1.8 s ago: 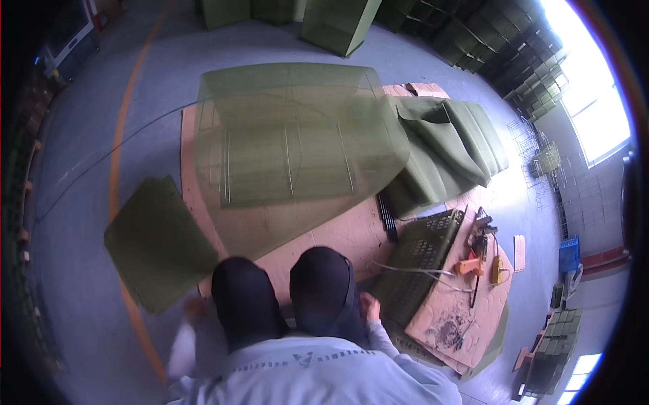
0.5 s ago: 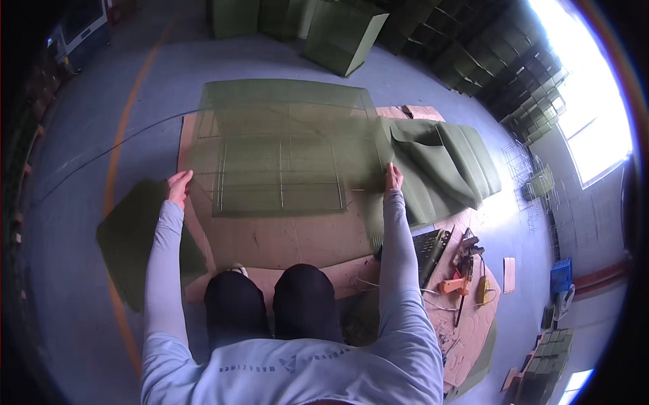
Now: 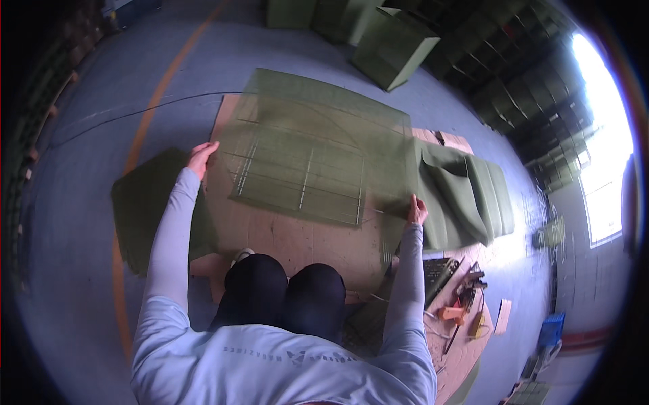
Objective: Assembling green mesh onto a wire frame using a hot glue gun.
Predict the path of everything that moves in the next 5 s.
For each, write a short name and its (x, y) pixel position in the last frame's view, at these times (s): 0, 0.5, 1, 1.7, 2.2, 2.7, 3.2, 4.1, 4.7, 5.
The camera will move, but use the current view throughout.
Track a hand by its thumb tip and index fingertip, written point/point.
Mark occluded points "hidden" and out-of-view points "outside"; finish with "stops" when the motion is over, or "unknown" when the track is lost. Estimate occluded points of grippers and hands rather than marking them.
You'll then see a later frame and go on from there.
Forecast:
left hand: (221, 143)/(220, 145) (213, 146)/(211, 147) (213, 152)/(213, 151) (215, 155)/(216, 150) (220, 161)/(220, 156) (223, 161)/(222, 155) (217, 161)/(217, 155) (216, 165)/(214, 163) (219, 96)/(220, 94) (219, 100)/(219, 93)
right hand: (416, 196)/(416, 198) (410, 195)/(410, 198) (406, 200)/(406, 200) (399, 209)/(400, 206) (400, 211)/(401, 208) (400, 211)/(400, 209) (394, 209)/(395, 207) (390, 208)/(392, 208) (422, 164)/(421, 163) (417, 160)/(419, 159)

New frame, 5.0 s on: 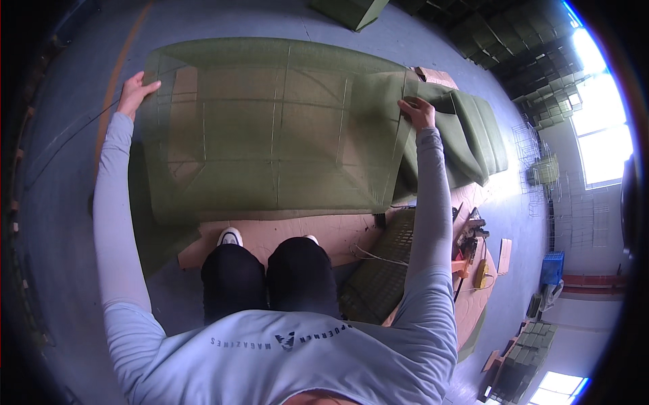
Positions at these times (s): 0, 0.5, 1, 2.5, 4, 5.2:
green mesh sheet: (276, 124) (275, 92) (270, 93) (279, 114) (265, 119) (262, 122)
wire box frame: (276, 126) (275, 97) (273, 114) stops
left hand: (159, 83)/(158, 75) (170, 113)/(170, 106) (172, 117)/(174, 113) (160, 155)/(159, 151) (162, 162)/(162, 160) (165, 165)/(164, 161)
right hand: (401, 103)/(402, 102) (382, 121)/(388, 120) (391, 125)/(389, 125) (388, 156)/(388, 156) (396, 164)/(394, 166) (391, 163)/(389, 164)

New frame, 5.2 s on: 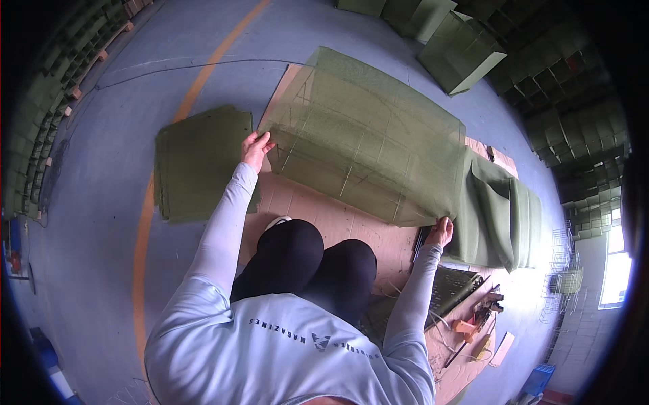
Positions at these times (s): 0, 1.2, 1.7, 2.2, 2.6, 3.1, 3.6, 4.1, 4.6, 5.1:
green mesh sheet: (365, 140) (361, 135) (358, 135) (372, 137) (382, 142) stops
left hand: (268, 133)/(269, 129) (283, 137)/(279, 138) (280, 137)/(275, 131) (267, 134)/(261, 132) (260, 131)/(256, 127) (249, 126)/(245, 119) (251, 128)/(245, 118) (258, 129)/(252, 118) (258, 127)/(256, 121) (258, 129)/(257, 122)

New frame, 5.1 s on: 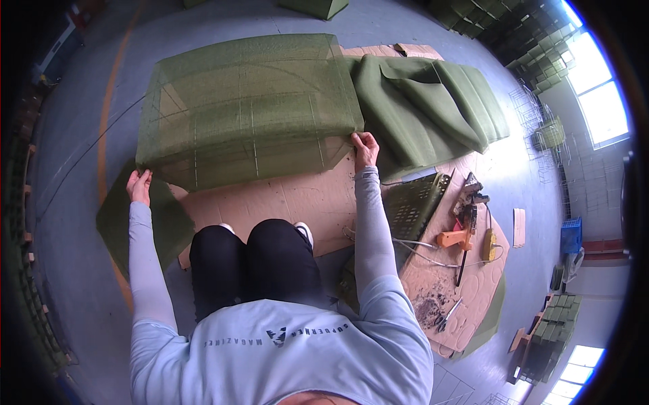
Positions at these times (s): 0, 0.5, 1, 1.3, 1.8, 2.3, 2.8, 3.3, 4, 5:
green mesh sheet: (248, 107) (244, 107) (240, 104) (246, 102) (250, 101) (252, 101) (254, 111) (272, 112) (243, 110) (235, 108)
orange hot glue gun: (460, 234) (460, 234) (460, 234) (460, 234) (460, 234) (460, 234) (460, 234) (469, 237) (431, 216) (306, 180)
left hand: (147, 171)/(144, 166) (146, 173)/(142, 168) (256, 159)/(262, 115) (283, 134)/(305, 120) (288, 140)/(307, 126) (287, 138)/(306, 126) (277, 135)/(297, 123) (296, 134)/(315, 123) (292, 118)/(299, 111) (284, 110)/(291, 104)
right hand: (353, 134)/(356, 137) (355, 132)/(359, 136) (356, 136)/(359, 138) (356, 136)/(360, 138) (355, 137)/(360, 139) (353, 132)/(346, 137) (414, 171)/(415, 170) (463, 229)/(464, 237) (421, 215)/(423, 199) (294, 194)/(293, 185)

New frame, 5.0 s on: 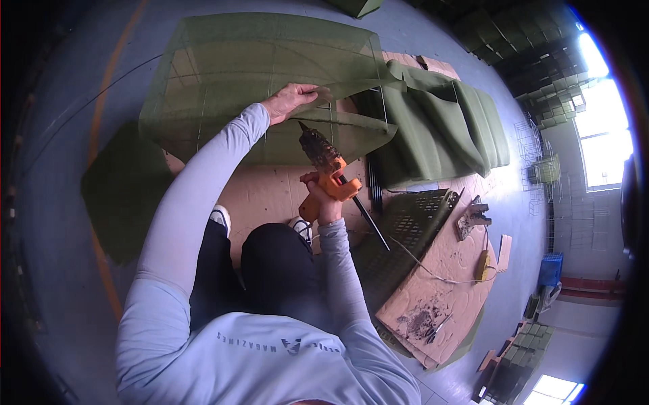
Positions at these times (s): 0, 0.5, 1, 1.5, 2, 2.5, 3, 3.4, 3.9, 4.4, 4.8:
green mesh sheet: (264, 83) (282, 90) (299, 86) (270, 85) (267, 84) (280, 88) (285, 95) (258, 84) (267, 88) (264, 88) (261, 84)
orange hot glue gun: (329, 174) (467, 245) (474, 254) (460, 246) (460, 246) (460, 246) (460, 246) (449, 228) (476, 235) (357, 184) (350, 180)
left hand: (318, 96)/(324, 92) (301, 91)/(303, 86) (301, 92)/(297, 84) (309, 93)/(312, 90) (312, 94)/(315, 92) (309, 94)/(306, 88) (300, 89)/(306, 84) (308, 92)/(311, 87) (310, 90)/(315, 89) (308, 90)/(314, 89) (318, 83)/(319, 79)
right hand: (311, 187)/(311, 177) (470, 240)/(465, 231) (463, 244)/(459, 247) (332, 112)/(337, 107) (371, 116)/(377, 123) (489, 260)/(488, 261) (471, 337)/(471, 337) (453, 235)/(454, 244) (465, 231)/(468, 216) (347, 195)/(348, 176) (339, 189)/(333, 178)

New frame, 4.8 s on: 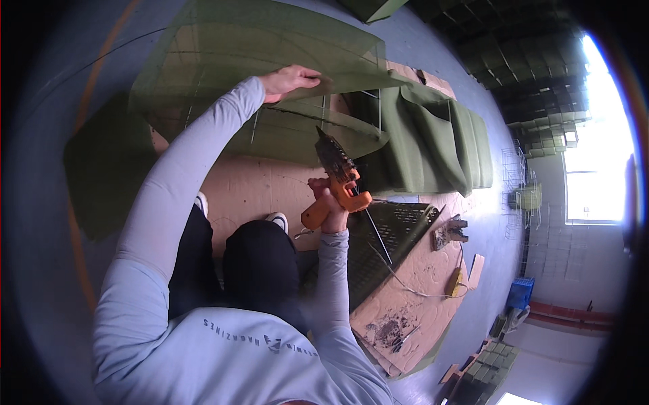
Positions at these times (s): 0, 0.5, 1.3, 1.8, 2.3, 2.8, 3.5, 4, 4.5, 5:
orange hot glue gun: (340, 184) (296, 159) (293, 160) (290, 160) (291, 160) (299, 162) (306, 167) (313, 171) (306, 169) (321, 175)
right hand: (325, 191)/(320, 180) (280, 169)/(277, 162) (273, 168)/(272, 165) (273, 169)/(271, 162) (274, 167)/(274, 161) (280, 169)/(279, 160) (288, 172)/(288, 161) (294, 175)/(295, 163) (290, 174)/(289, 164) (305, 175)/(303, 168)

